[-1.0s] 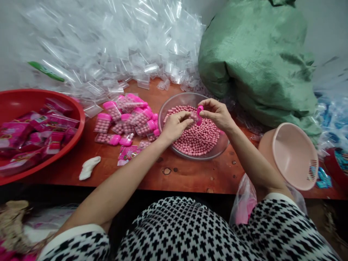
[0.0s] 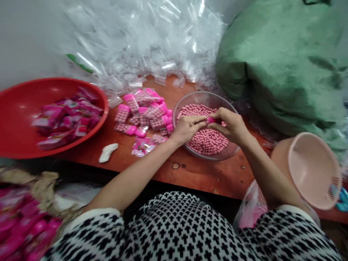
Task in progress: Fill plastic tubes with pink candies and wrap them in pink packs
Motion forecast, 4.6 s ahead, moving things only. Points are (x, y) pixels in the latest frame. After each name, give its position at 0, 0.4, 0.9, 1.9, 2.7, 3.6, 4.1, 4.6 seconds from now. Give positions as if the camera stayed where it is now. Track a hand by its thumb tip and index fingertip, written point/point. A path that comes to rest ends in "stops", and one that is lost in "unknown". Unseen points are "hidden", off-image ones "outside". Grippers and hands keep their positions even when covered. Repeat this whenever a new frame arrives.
clear bowl of pink candies: (208, 125) (208, 125) (208, 125) (224, 129) (248, 138) stops
pink wrapper sleeve: hidden hidden hidden hidden hidden (145, 145) (137, 154) (140, 170)
left hand: (208, 123)/(212, 121) (208, 117)/(210, 112) (206, 123)/(208, 120) unknown
right hand: (208, 125)/(211, 122) (227, 125)/(223, 113) (211, 114)/(207, 122) (204, 152)/(204, 152) (181, 161)/(177, 155) (165, 151)/(162, 151) (141, 156)/(149, 146) (157, 146)/(157, 138)

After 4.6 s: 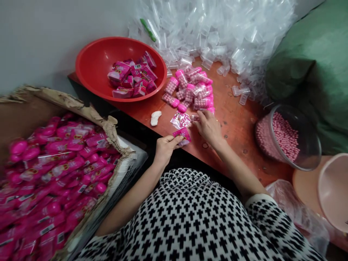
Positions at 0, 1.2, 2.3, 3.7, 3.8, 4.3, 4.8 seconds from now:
pink-capped candy tube: (196, 117) (189, 143) (190, 141) (192, 141) (192, 141) (190, 142) (190, 145)
pink wrapper sleeve: (182, 136) (174, 129) (181, 126) (187, 125) (188, 127) stops
left hand: (184, 136)/(180, 142) (173, 126)/(173, 129) (190, 131)/(185, 135) (192, 134)/(189, 139) (193, 136)/(190, 140) (187, 131)/(188, 140) (192, 136)/(190, 141)
right hand: (194, 122)/(194, 116) (185, 145)/(190, 141) (187, 145)/(191, 142) (189, 144)/(191, 143) (189, 145)/(192, 143) (188, 145)/(192, 144) (189, 145)/(190, 145)

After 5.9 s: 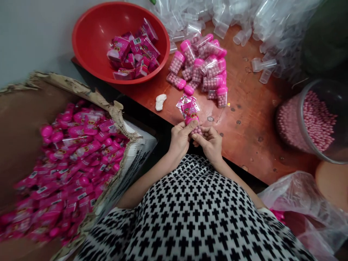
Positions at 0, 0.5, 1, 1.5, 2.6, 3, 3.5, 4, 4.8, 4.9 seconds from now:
pink wrapper sleeve: (191, 115) (189, 124) hidden hidden hidden hidden hidden hidden hidden hidden
pink-capped candy tube: (222, 97) (222, 97) (222, 97) (222, 97) (222, 97) (227, 101) (219, 108) (193, 126) (193, 124) (193, 123)
pink wrapper sleeve: hidden hidden hidden (190, 105) (185, 110) (182, 110) (181, 110) (179, 107) (186, 103) (188, 102)
left hand: (201, 120)/(197, 125) (196, 131)/(194, 137) (182, 110)/(179, 102) (188, 105)/(189, 106) (191, 111)/(186, 115) (183, 106)/(181, 110) (180, 105)/(179, 108) (180, 101)/(182, 108) (196, 112)/(192, 118) (197, 112)/(193, 119)
right hand: (193, 135)/(198, 131) (187, 139)/(201, 128) (204, 117)/(206, 121) (199, 115)/(202, 121) (196, 102)/(199, 99) (219, 100)/(221, 100) (215, 113)/(218, 112) (191, 128)/(193, 130) stops

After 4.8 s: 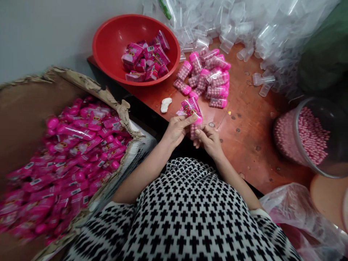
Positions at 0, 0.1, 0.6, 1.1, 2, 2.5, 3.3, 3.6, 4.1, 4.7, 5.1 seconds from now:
pink-capped candy tube: (196, 128) (196, 127) (197, 124) (123, 109) hidden hidden hidden hidden hidden hidden hidden
pink wrapper sleeve: (191, 108) (193, 107) (193, 112) (120, 109) hidden hidden hidden hidden hidden hidden hidden
pink-capped candy tube: (218, 103) (218, 103) (218, 103) (218, 103) (218, 103) (218, 103) (215, 98) (225, 115) (219, 117) (196, 124) (196, 125)
pink wrapper sleeve: hidden hidden hidden hidden (196, 109) (181, 118) (190, 122) (187, 119) (186, 115) (186, 107) (192, 106)
left hand: (200, 116)/(195, 123) (200, 117)/(196, 123) (200, 118)/(196, 123) (139, 115)/(154, 113) (195, 118)/(193, 110) (183, 117)/(181, 121) (192, 119)/(185, 125) (186, 113)/(183, 118) (181, 109)/(181, 113) (190, 107)/(187, 112) (197, 111)/(193, 118)
right hand: (195, 130)/(195, 132) (195, 130)/(195, 132) (200, 128)/(201, 124) (198, 123)/(201, 123) (196, 111)/(201, 107) (190, 112)/(196, 105) (207, 108)/(206, 102) (218, 118)/(220, 114) (220, 123)/(217, 123) (200, 130)/(199, 131) (198, 131)/(197, 131)

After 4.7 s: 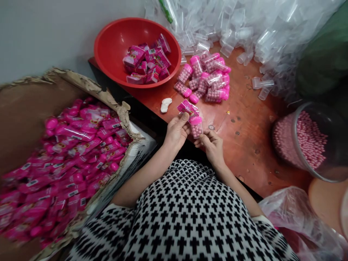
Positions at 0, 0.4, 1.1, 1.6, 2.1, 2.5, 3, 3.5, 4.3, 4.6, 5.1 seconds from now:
pink-capped candy tube: (196, 127) (196, 128) (199, 123) (115, 114) hidden hidden hidden hidden hidden hidden hidden
pink wrapper sleeve: (186, 109) (193, 109) (198, 115) (110, 114) hidden hidden hidden hidden hidden hidden hidden
pink-capped candy tube: hidden hidden hidden hidden hidden hidden (217, 94) (221, 121) (210, 126) (198, 126) (196, 126)
pink wrapper sleeve: hidden hidden hidden hidden (193, 116) (199, 119) (186, 118) (186, 119) (185, 114) (185, 112) (187, 111)
left hand: (190, 110)/(188, 115) (197, 114)/(193, 121) (206, 124)/(202, 128) (127, 114)/(147, 105) (194, 123)/(195, 120) (199, 120)/(196, 117) (189, 118)/(185, 122) (185, 118)/(182, 121) (184, 111)/(184, 115) (186, 110)/(186, 114) (198, 115)/(193, 118)
right hand: (200, 133)/(199, 134) (198, 134)/(197, 134) (201, 129)/(203, 128) (208, 121)/(208, 125) (206, 120)/(207, 121) (200, 117)/(205, 109) (204, 106)/(210, 99) (225, 120)/(217, 116) (215, 126)/(212, 124) (199, 131)/(199, 128) (198, 132)/(198, 127)

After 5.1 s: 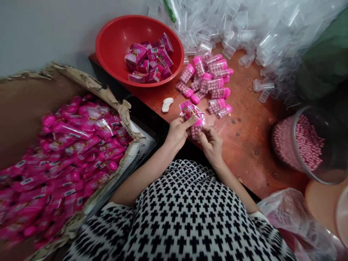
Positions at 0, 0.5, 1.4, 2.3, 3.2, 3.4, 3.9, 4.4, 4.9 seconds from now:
pink wrapper sleeve: (189, 112) (197, 109) (197, 112) (191, 114) hidden hidden hidden hidden hidden
pink-capped candy tube: (216, 105) (216, 105) (216, 105) (216, 105) (216, 105) (216, 105) (216, 105) (216, 102) (211, 126)
pink wrapper sleeve: hidden hidden hidden hidden (192, 115) (194, 115) (200, 123) (191, 126) (188, 119)
left hand: (200, 116)/(194, 119) (203, 120)/(199, 124) (204, 122)/(199, 124) (202, 121)/(196, 129) (202, 128)/(202, 120) (202, 125)/(203, 122) (203, 125)/(200, 124) (197, 121)/(187, 128) (189, 114)/(186, 117)
right hand: (199, 133)/(199, 128) (200, 130)/(201, 128) (201, 130)/(201, 127) (200, 133)/(201, 130) (214, 125)/(214, 129) (213, 123)/(213, 126) (204, 122)/(207, 116) (211, 103)/(220, 103) (211, 123)/(212, 115)

